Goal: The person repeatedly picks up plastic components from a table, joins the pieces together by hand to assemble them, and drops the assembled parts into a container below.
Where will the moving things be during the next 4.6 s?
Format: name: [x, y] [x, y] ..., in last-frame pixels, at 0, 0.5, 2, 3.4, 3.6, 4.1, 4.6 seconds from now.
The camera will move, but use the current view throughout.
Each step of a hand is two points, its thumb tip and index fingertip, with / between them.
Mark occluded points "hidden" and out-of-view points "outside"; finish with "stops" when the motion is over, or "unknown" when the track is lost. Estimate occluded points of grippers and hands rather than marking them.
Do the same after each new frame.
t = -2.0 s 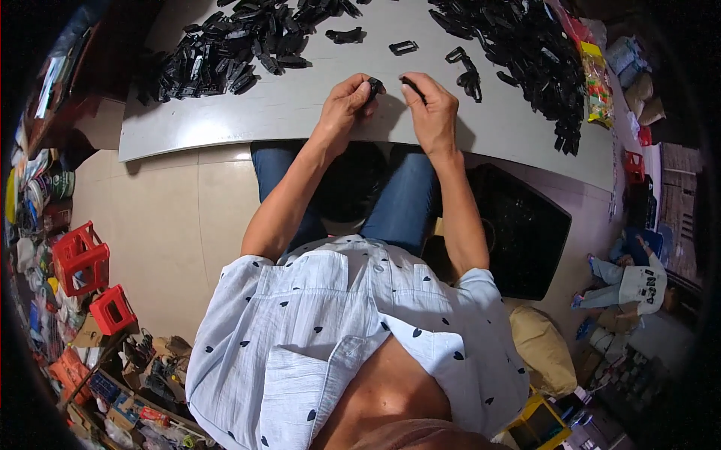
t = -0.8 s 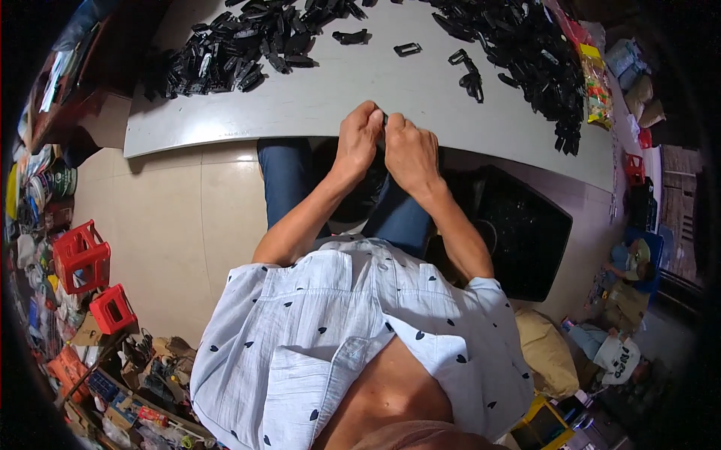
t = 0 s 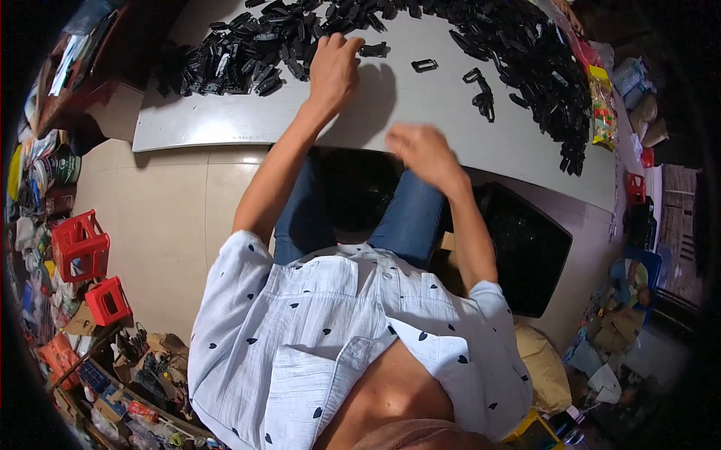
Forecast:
black plastic clip: [373, 49] [387, 83] [419, 111] [403, 128] [397, 129] [381, 172] hidden
left hand: [355, 59]/[361, 48] [383, 82]/[383, 80] [352, 78]/[350, 73] [397, 111]/[393, 134] [395, 110]/[399, 126] [346, 62]/[336, 54] [362, 79]/[360, 71]
right hand: [389, 143]/[395, 138] [400, 85]/[398, 80] [412, 113]/[408, 117] [405, 134]/[415, 136] [400, 149]/[411, 131] [384, 180]/[398, 177] [423, 150]/[408, 142]

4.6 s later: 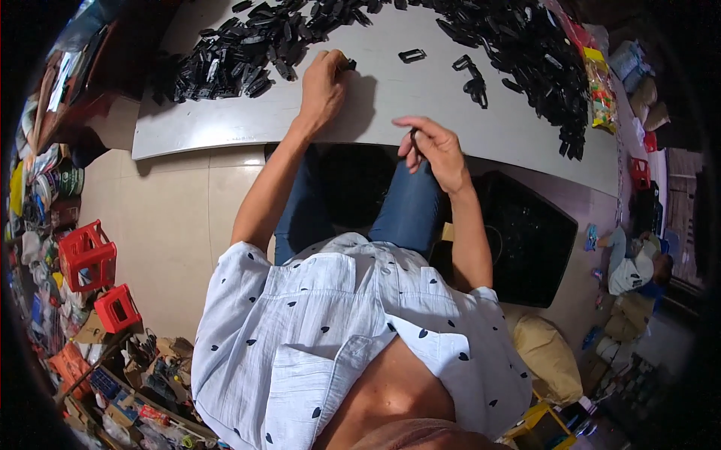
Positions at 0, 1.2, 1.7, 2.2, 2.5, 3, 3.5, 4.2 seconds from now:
black plastic shell: [346, 65] [397, 125] [406, 145] hidden hidden hidden hidden hidden
black plastic frame: [415, 141] [402, 125] [408, 146] hidden hidden hidden hidden hidden
black plastic frame: [412, 55] [412, 55] [412, 55] [411, 57] [413, 62] [398, 101] [403, 105] [387, 108]
black plastic shell: hidden hidden hidden [317, 56] [363, 76] [380, 92] [383, 104] [382, 110]
left hand: [346, 73]/[343, 66] [393, 107]/[393, 129] [367, 97]/[372, 93] [316, 61]/[311, 54] [368, 80]/[359, 78] [384, 87]/[390, 95] [381, 91]/[388, 107] [385, 98]/[384, 117]
right hand: [412, 139]/[397, 133] [401, 131]/[408, 129] [394, 155]/[395, 149] [416, 64]/[415, 52] [410, 66]/[415, 59] [408, 101]/[403, 87] [404, 107]/[401, 94] [393, 119]/[398, 119]

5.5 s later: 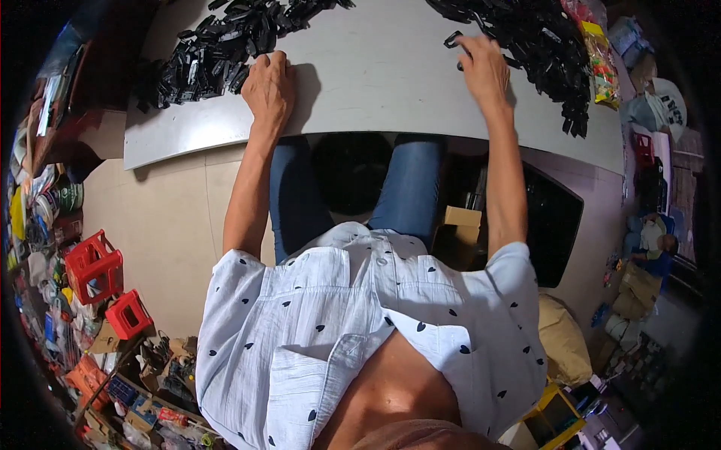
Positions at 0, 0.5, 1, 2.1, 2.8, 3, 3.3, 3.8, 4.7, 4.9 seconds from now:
black plastic frame: [453, 39] hidden hidden hidden hidden [369, 207] [369, 207] [367, 202] stops
black plastic shell: hidden [311, 170] [324, 216] [332, 191] hidden hidden hidden hidden hidden hidden
black plastic clip: hidden hidden hidden [355, 179] [356, 194] [353, 197] [353, 202] [352, 196] [354, 206] [352, 208]
left hand: [291, 68]/[282, 63] [304, 156]/[313, 156] [332, 212]/[333, 214] [354, 192]/[346, 184] [357, 207]/[346, 198] [358, 211]/[347, 202] [361, 215]/[351, 210] [342, 187]/[351, 194] [355, 196]/[352, 202] [352, 199]/[351, 199]
right hand: [464, 54]/[460, 43] [418, 62]/[415, 50] [369, 168]/[370, 159] [351, 187]/[354, 174] [357, 201]/[353, 181] [359, 201]/[356, 176] [357, 202]/[356, 174] [354, 201]/[355, 181] [362, 197]/[364, 203] [361, 199]/[367, 207]

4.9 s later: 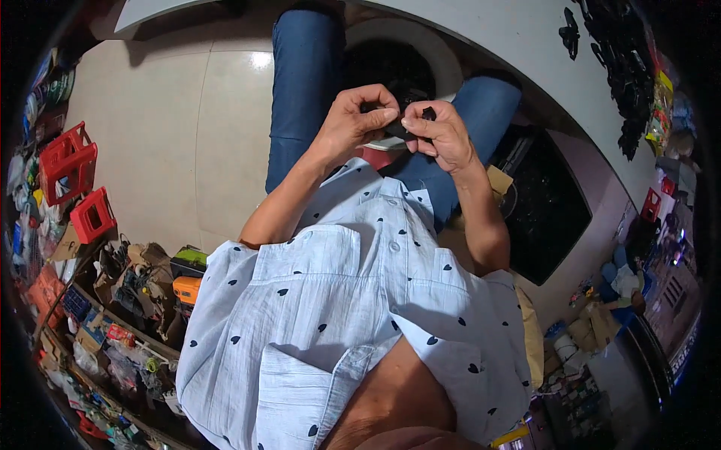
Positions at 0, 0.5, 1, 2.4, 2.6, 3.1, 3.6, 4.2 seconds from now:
black plastic frame: [428, 115] [431, 137] [414, 139] [411, 98] [404, 98] [395, 101] hidden hidden
black plastic clip: [392, 124] [388, 109] [383, 113] [382, 101] [387, 103] [389, 106] [402, 101] hidden
left hand: [397, 112]/[394, 113] [398, 121]/[398, 108] [403, 124]/[396, 117] [377, 84]/[397, 97] [385, 89]/[396, 102] [388, 91]/[393, 109] [396, 87]/[413, 91] outside
right hand: [406, 117]/[408, 128] [398, 130]/[412, 111] [399, 130]/[409, 116] [407, 99]/[413, 95] [402, 101]/[411, 99] [398, 115]/[404, 115] [398, 109]/[393, 102] [547, 28]/[567, 21]

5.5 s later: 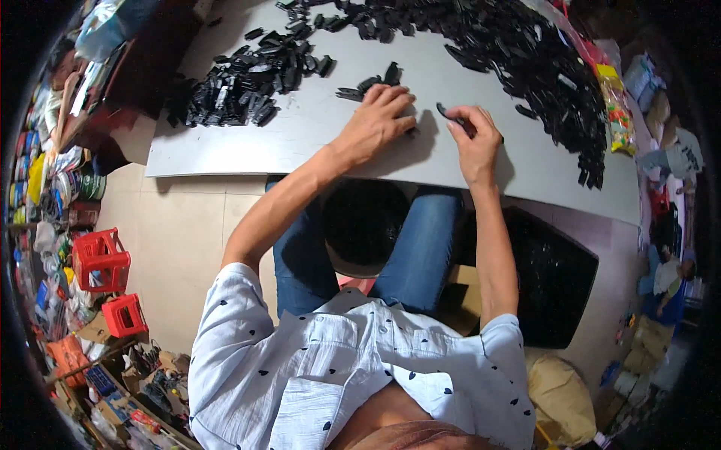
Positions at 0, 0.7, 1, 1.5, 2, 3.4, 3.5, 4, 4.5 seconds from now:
black plastic shell: [410, 130] [408, 181] [388, 192] [386, 219] [380, 215] hidden hidden hidden hidden
black plastic frame: [451, 115] [421, 193] [434, 191] [422, 209] [393, 212] hidden hidden hidden hidden
black plastic shell: hidden [386, 121] [386, 121] [386, 121] [386, 121] [390, 114] [392, 119] [391, 138] [390, 164]
black plastic frame: hidden [472, 138] [472, 138] [472, 138] [472, 138] [471, 124] [470, 124] [482, 112] [423, 155]
left hand: [403, 128]/[412, 119] [398, 169]/[413, 180] [379, 187]/[399, 186] [379, 202]/[391, 208] [372, 197]/[388, 208] [385, 127]/[383, 109] [384, 126]/[383, 111] [393, 138]/[394, 122] [383, 133]/[405, 156]
right hand: [451, 123]/[453, 112] [425, 189]/[426, 180] [424, 195]/[427, 188] [408, 212]/[409, 206] [392, 215]/[404, 215] [451, 140]/[464, 139] [466, 124]/[479, 120] [484, 111]/[483, 104] [423, 157]/[420, 148]

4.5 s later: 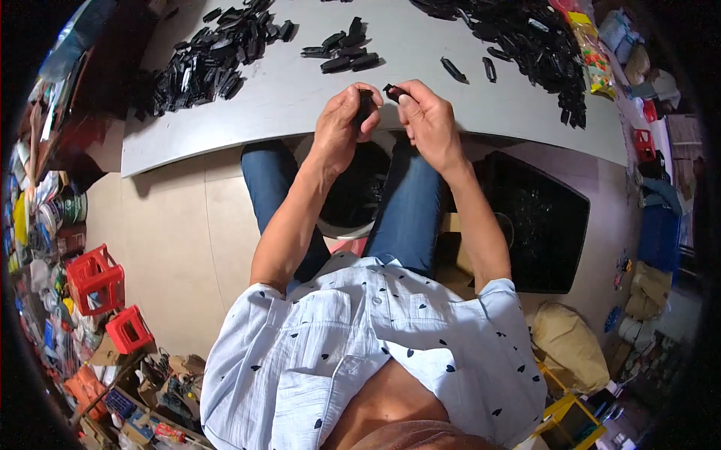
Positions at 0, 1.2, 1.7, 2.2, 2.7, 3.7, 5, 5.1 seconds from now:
black plastic shell: [364, 107] [368, 142] hidden hidden hidden hidden hidden hidden
black plastic frame: [397, 93] [372, 143] hidden hidden hidden hidden hidden hidden
black plastic shell: [336, 64] [336, 64] [332, 65] [351, 91] [366, 104] [363, 120] hidden hidden
black plastic frame: [454, 70] [454, 70] [442, 60] [396, 86] [376, 100] [367, 121] hidden hidden
black plastic shell: [365, 61] [365, 61] [365, 61] [365, 61] [365, 61] [365, 61] [373, 80] [376, 85]
black plastic frame: [490, 70] [490, 70] [490, 70] [490, 70] [490, 70] [490, 70] [453, 86] [431, 80]
left hand: [353, 81]/[379, 102] [356, 126]/[373, 130] [332, 71]/[330, 59] [345, 80]/[361, 94] [364, 97]/[370, 112] [364, 117]/[365, 129] [364, 57]/[383, 70] [367, 64]/[384, 80]
right hand: [398, 101]/[394, 93] [375, 151]/[360, 137] [435, 72]/[446, 62] [395, 91]/[390, 91] [383, 104]/[391, 107] [372, 133]/[382, 130] [453, 77]/[442, 76] [424, 85]/[416, 85]

